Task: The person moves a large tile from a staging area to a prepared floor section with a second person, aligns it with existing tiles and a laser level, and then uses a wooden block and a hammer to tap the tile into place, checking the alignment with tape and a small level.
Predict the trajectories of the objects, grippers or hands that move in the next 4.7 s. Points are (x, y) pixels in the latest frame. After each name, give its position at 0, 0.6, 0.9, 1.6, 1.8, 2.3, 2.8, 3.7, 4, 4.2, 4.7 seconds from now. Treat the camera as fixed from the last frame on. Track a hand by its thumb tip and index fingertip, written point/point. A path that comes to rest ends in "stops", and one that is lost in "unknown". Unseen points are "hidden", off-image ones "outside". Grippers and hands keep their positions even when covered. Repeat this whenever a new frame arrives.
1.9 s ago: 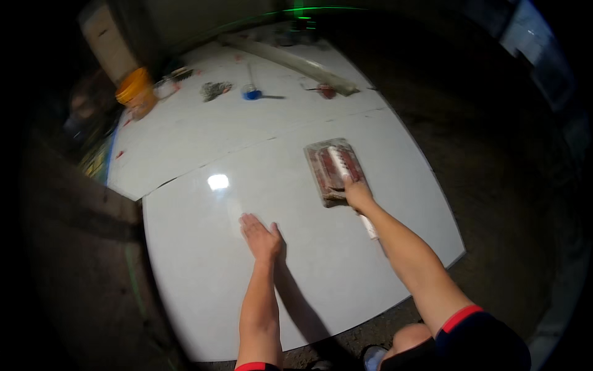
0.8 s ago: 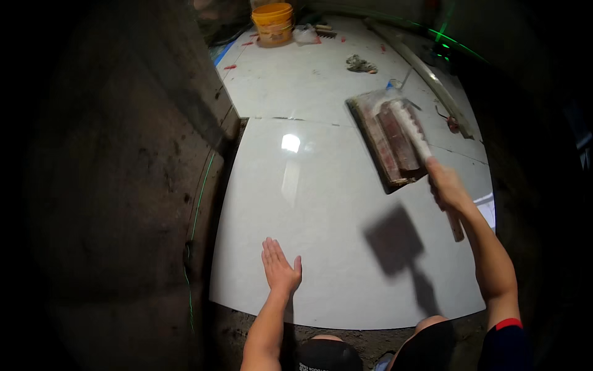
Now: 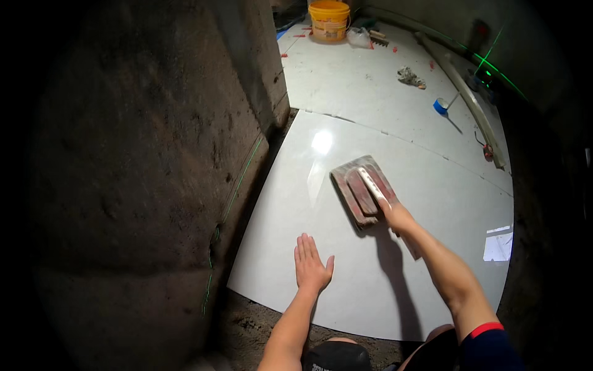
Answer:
rectangular tile beating paddle with white handle: (364, 192) (332, 176) (366, 180) (346, 247) (353, 213) (314, 217) (401, 238) (464, 271) (446, 291) (480, 270) (509, 264)
left hand: (334, 257)/(312, 237) (328, 258)/(305, 240) (330, 258)/(307, 240) (278, 275)/(253, 267) (277, 282)/(252, 281) (278, 282)/(253, 281) (275, 283)/(252, 282) (349, 291)/(337, 270) (373, 278)/(373, 253) (371, 254)/(370, 229) (419, 229)/(406, 217)
right hand: (384, 201)/(390, 212) (356, 172)/(363, 194) (387, 212)/(390, 225) (380, 256)/(389, 275) (389, 277)/(392, 284) (358, 275)/(367, 283) (425, 289)/(421, 295) (485, 306)/(475, 320) (456, 311)/(448, 318) (486, 307)/(476, 317) (505, 298)/(494, 301)

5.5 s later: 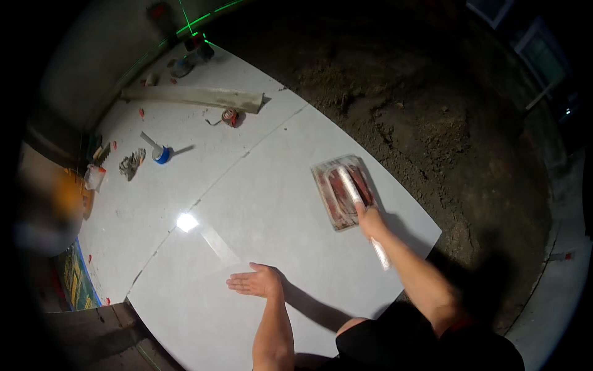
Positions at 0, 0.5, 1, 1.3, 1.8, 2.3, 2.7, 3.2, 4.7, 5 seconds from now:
rectangular tile beating paddle with white handle: (345, 192) (325, 187) (295, 221) (298, 218) (297, 217) (208, 209) (147, 261) (138, 291) (159, 280) (193, 277)
left hand: (251, 266)/(231, 279) (248, 267)/(227, 278) (247, 256)/(224, 262) (200, 224)/(177, 222) (208, 327)/(192, 336) (213, 343)/(203, 356) (214, 344)/(203, 357) unknown
right hand: (359, 203)/(364, 216) (337, 199)/(345, 214) (312, 230)/(328, 239) (317, 227)/(333, 234) (315, 218)/(333, 228) (253, 266)/(271, 258) (168, 268)/(194, 272) (153, 291)/(176, 294) (186, 288)/(214, 300) (203, 275)/(228, 273)

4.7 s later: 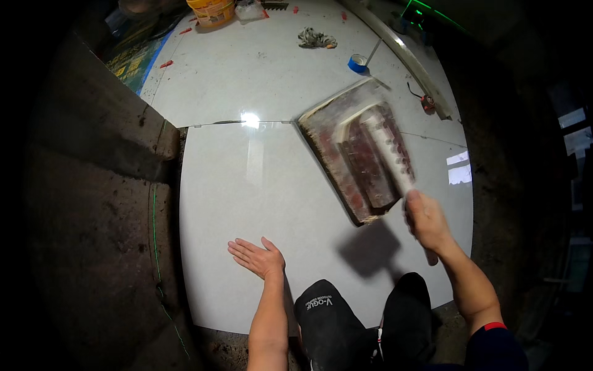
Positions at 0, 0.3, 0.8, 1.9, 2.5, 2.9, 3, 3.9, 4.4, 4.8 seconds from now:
rectangular tile beating paddle with white handle: (359, 154) (327, 175) (413, 220) (427, 269) (415, 202) (406, 217) (406, 220) (407, 223) (426, 196) (419, 197)
left hand: (261, 240)/(235, 241) (272, 235)/(249, 223) (328, 177)/(309, 153) (318, 138)/(311, 122) (373, 161)/(375, 144) (397, 149)/(390, 130) stops
right hand: (412, 191)/(408, 218) (349, 183)/(358, 200) (433, 234)/(430, 253) (433, 289)/(428, 296) (431, 217)/(427, 234) (426, 228)/(424, 241) (425, 231)/(423, 243) (426, 232)/(423, 243) (444, 208)/(442, 218) (440, 210)/(438, 219)

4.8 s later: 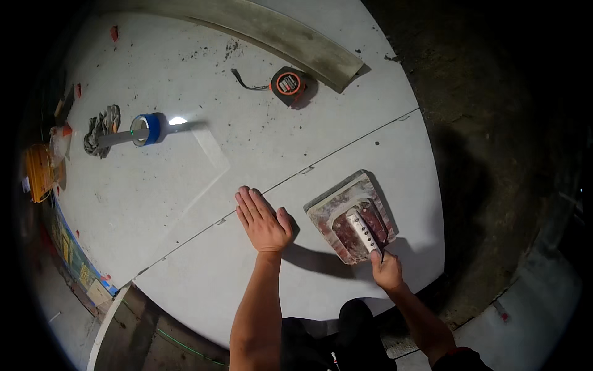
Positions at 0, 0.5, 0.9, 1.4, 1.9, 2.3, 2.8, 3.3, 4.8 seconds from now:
rectangular tile beating paddle with white handle: (352, 220) (351, 222) (351, 222) (351, 222) (351, 222) (351, 222) (351, 222) (351, 222) (388, 169)
blue tape roll with upright steel ruler: (145, 130) (145, 130) (147, 136) (459, 264) (435, 285) (435, 281) (433, 279) (441, 283) (233, 353)
left hand: (280, 210)/(250, 191) (282, 209)/(251, 190) (283, 204)/(255, 185) (270, 206)/(246, 191) (256, 201)/(233, 186) (254, 202)/(230, 186) (254, 202)/(233, 187) (294, 261)/(286, 249) (242, 348)/(243, 356)
right hand: (374, 259)/(376, 261) (291, 178)/(299, 158) (144, 158)/(150, 144) (477, 283)/(474, 279) (455, 302)/(452, 298) (431, 311)/(428, 310) (426, 289)/(430, 288) (429, 294)/(428, 287) (436, 248)/(449, 231)

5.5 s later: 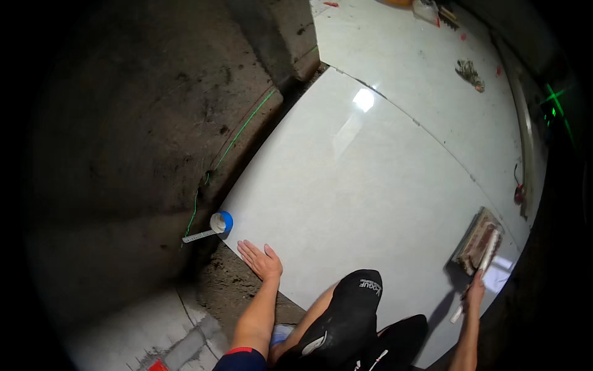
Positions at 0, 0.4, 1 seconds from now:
rectangular tile beating paddle with white handle: (479, 244) (450, 217) (349, 194)
right hand: (482, 270)/(473, 284) (431, 286)/(431, 281) (353, 245)/(366, 251)

